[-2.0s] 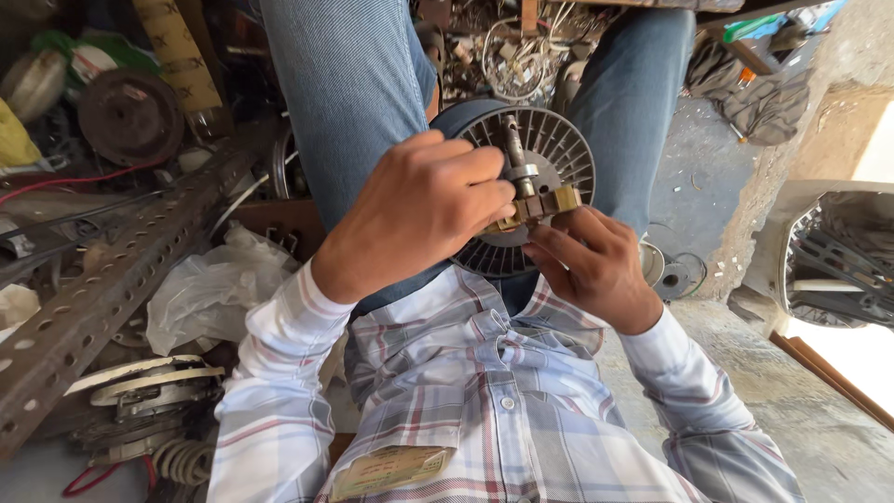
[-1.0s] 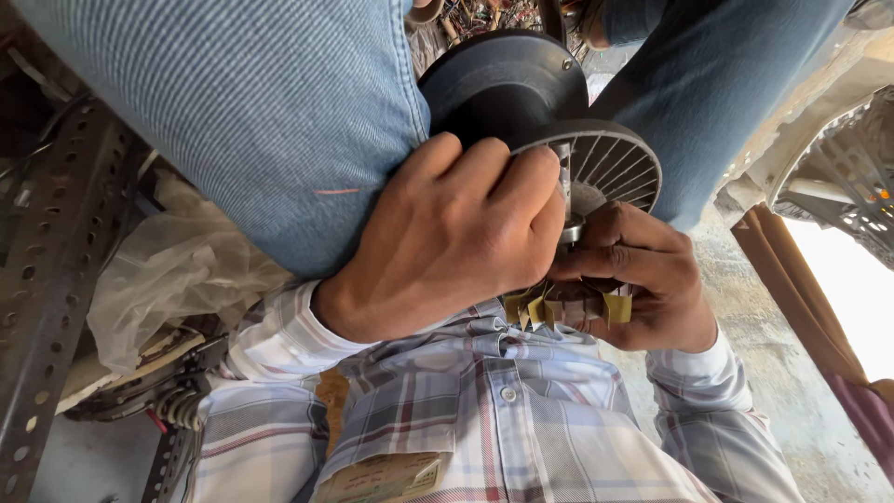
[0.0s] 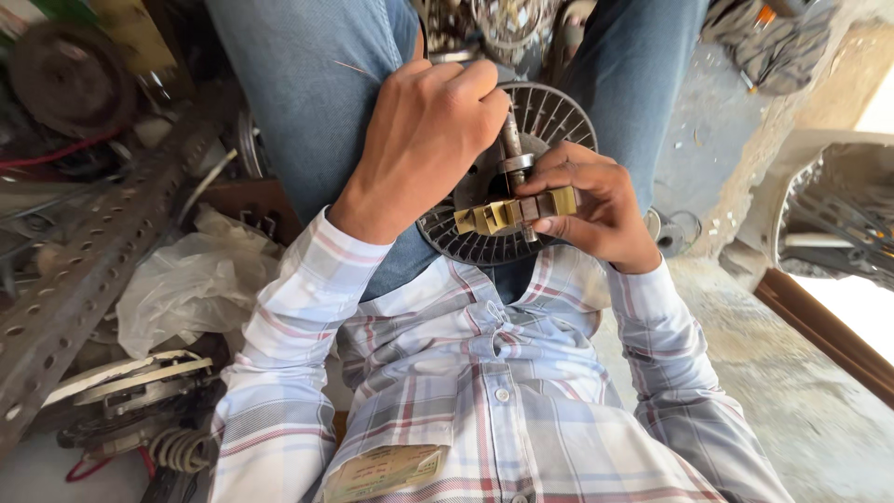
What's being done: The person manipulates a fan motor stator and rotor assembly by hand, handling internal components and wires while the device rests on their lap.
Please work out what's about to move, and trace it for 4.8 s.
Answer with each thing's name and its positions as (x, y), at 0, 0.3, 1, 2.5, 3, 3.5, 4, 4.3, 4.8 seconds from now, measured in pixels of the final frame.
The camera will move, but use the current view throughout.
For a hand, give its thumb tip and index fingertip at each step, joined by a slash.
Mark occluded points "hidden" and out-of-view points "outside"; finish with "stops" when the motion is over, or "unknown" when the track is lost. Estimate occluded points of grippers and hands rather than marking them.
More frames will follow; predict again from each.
fan motor stator with steel shaft and yellow insulation: (520, 210) (522, 216) (519, 162) (530, 204) (532, 200) stops
thin copper winding wire: (358, 70) hidden hidden (398, 238) hidden hidden hidden hidden hidden
left hand: (485, 106)/(473, 119) (508, 113)/(482, 120) (581, 257)/(558, 256) (510, 343)/(495, 339) (509, 150)/(481, 152) (539, 148)/(532, 154) (520, 301)/(512, 303) (502, 250)/(479, 254) (574, 76)/(564, 84)
right hand: (533, 230)/(527, 193) (584, 205)/(547, 181) (537, 149)/(530, 141) (540, 241)/(550, 248) (532, 268)/(539, 236) (532, 148)/(525, 134) (576, 155)/(578, 151) (528, 259)/(535, 231) (537, 131)/(531, 106)

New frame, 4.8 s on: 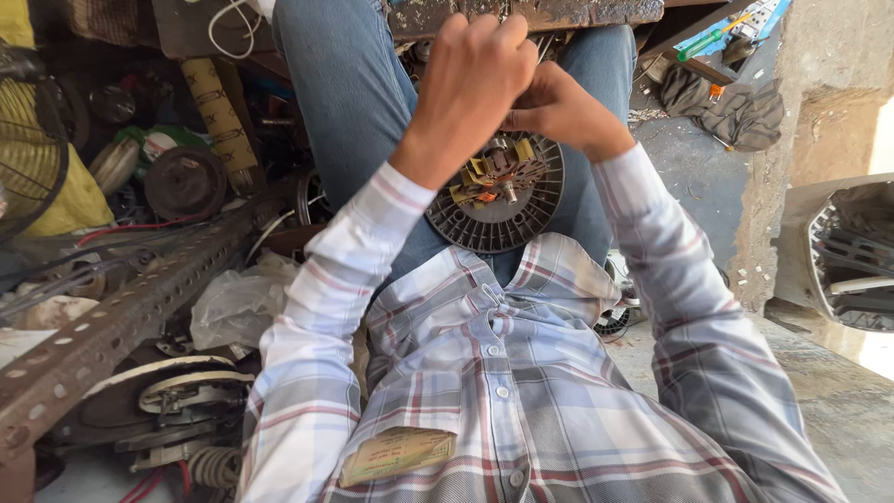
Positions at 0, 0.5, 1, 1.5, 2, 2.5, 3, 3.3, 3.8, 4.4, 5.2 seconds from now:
left hand: (516, 60)/(509, 67) (501, 262)/(501, 245) (488, 122)/(464, 119) (514, 113)/(503, 114) (490, 268)/(484, 274) (461, 65)/(443, 88) (517, 172)/(510, 189) (502, 249)/(504, 243) (469, 115)/(446, 116) (509, 158)/(503, 171) (472, 108)/(452, 115)
right hand: (503, 118)/(496, 101) (536, 140)/(525, 135) (510, 223)/(509, 182) (505, 124)/(497, 115) (522, 194)/(511, 179) (533, 171)/(539, 167) (511, 136)/(502, 132) (528, 154)/(527, 158) (511, 219)/(509, 187) (508, 126)/(501, 121) (508, 212)/(509, 185)

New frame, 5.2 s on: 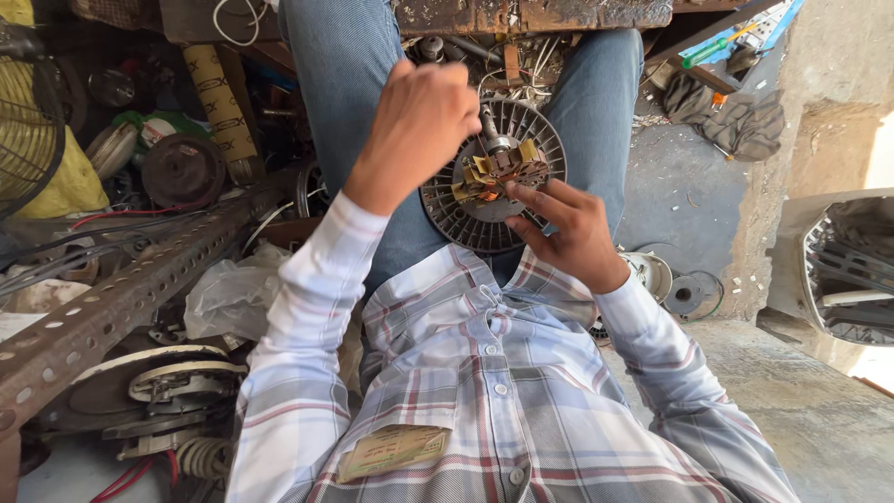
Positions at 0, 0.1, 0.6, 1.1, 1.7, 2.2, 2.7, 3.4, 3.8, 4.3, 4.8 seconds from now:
left hand: (482, 112)/(461, 119) (492, 95)/(472, 97) (517, 179)/(506, 189) (482, 232)/(463, 239) (509, 58)/(497, 61) (512, 252)/(502, 242) (475, 172)/(451, 174) (497, 86)/(491, 96) (502, 253)/(493, 249) (476, 145)/(454, 152) (507, 74)/(498, 83)
right hand: (513, 219)/(515, 191) (524, 190)/(530, 182) (515, 139)/(503, 133) (512, 217)/(507, 193) (499, 125)/(495, 113) (520, 134)/(513, 129) (509, 222)/(505, 186) (500, 129)/(491, 118) (526, 129)/(527, 117) (507, 223)/(508, 188) (497, 127)/(487, 115)

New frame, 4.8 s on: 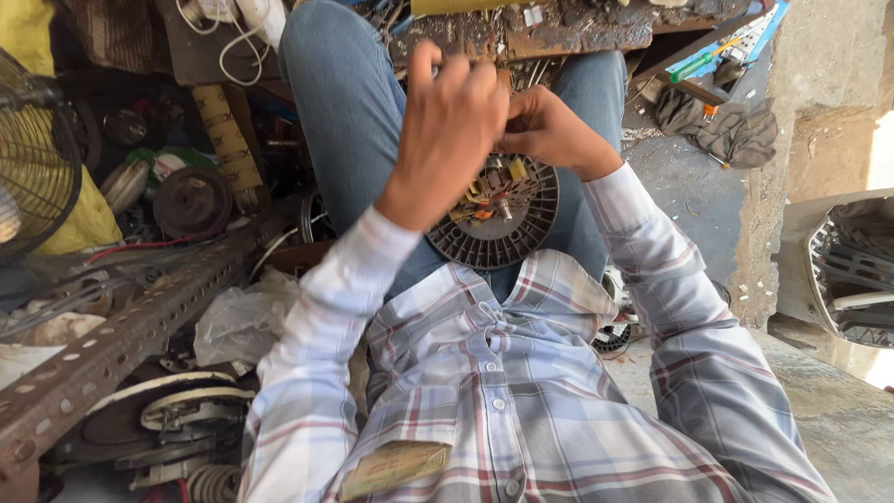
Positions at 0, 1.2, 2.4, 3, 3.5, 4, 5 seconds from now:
thin copper winding wire: hidden (505, 182) hidden hidden hidden hidden (379, 198)
left hand: (494, 96)/(487, 105) (549, 260)/(566, 214) (467, 154)/(450, 162) (494, 112)/(477, 132) (491, 271)/(501, 262) (471, 149)/(453, 144) (488, 287)/(485, 274)
right hand: (490, 146)/(479, 135) (508, 152)/(507, 156) (507, 233)/(507, 202) (495, 145)/(488, 138) (523, 160)/(530, 162) (502, 236)/(500, 202) (506, 220)/(501, 205)

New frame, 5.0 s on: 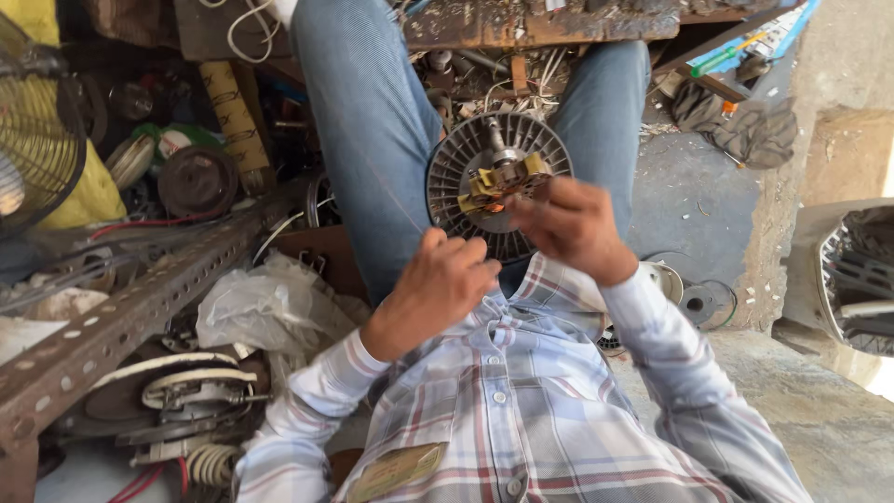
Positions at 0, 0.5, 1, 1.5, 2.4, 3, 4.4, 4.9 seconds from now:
fan motor stator with steel shaft and yellow insulation: (508, 179) (510, 183) (510, 183) (510, 183) (510, 183) (501, 177) (495, 200) (506, 204)
thin copper winding wire: (391, 193) hidden hidden hidden (518, 172) (401, 230) hidden hidden
left hand: (498, 287)/(495, 274) (500, 105)/(478, 108) (516, 114)/(512, 118) (515, 126)/(501, 135) (567, 287)/(562, 216) (499, 312)/(481, 305) (450, 92)/(453, 99) (521, 176)/(492, 173)
right hand: (519, 220)/(515, 205) (532, 216)/(540, 207) (515, 150)/(509, 144) (512, 146)/(507, 139) (515, 140)/(514, 136) (512, 219)/(508, 205) (491, 181)/(496, 182) (504, 173)/(503, 171)

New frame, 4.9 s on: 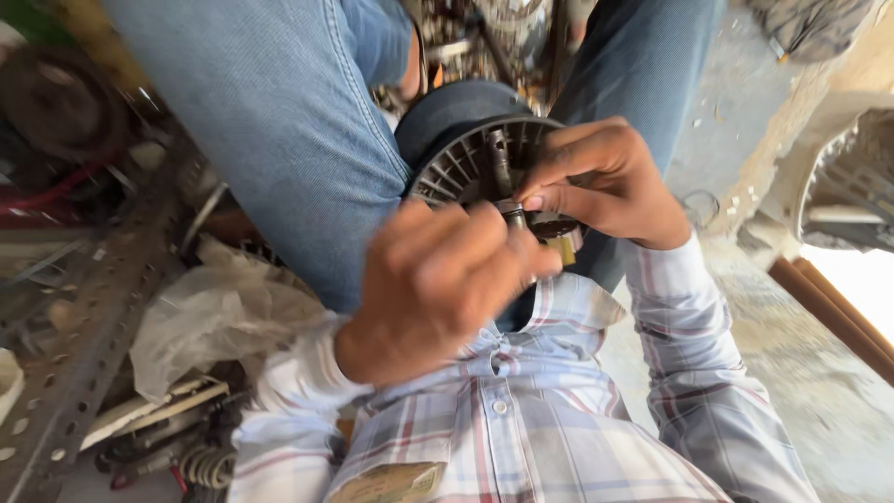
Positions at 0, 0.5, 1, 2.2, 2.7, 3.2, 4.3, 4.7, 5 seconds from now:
fan motor stator with steel shaft and yellow insulation: (531, 245) (528, 236) (532, 233) (529, 223) (532, 228) (532, 199) (548, 266) (565, 280) (565, 280)
thin copper winding wire: hidden (548, 291) hidden hidden hidden hidden hidden (534, 116) hidden
left hand: (568, 258)/(525, 245) (525, 348)/(526, 341) (510, 262)/(481, 273) (516, 336)/(503, 335) (516, 130)/(493, 132) (572, 263)/(555, 259) (530, 204)/(504, 195) (526, 101)/(495, 108) (584, 235)/(567, 238)
right hand: (530, 201)/(527, 195) (588, 183)/(589, 187) (534, 287)/(541, 265) (542, 261)/(534, 257) (574, 240)/(588, 240) (549, 163)/(539, 158) (531, 276)/(539, 256) (557, 145)/(568, 133) (550, 154)/(540, 141)

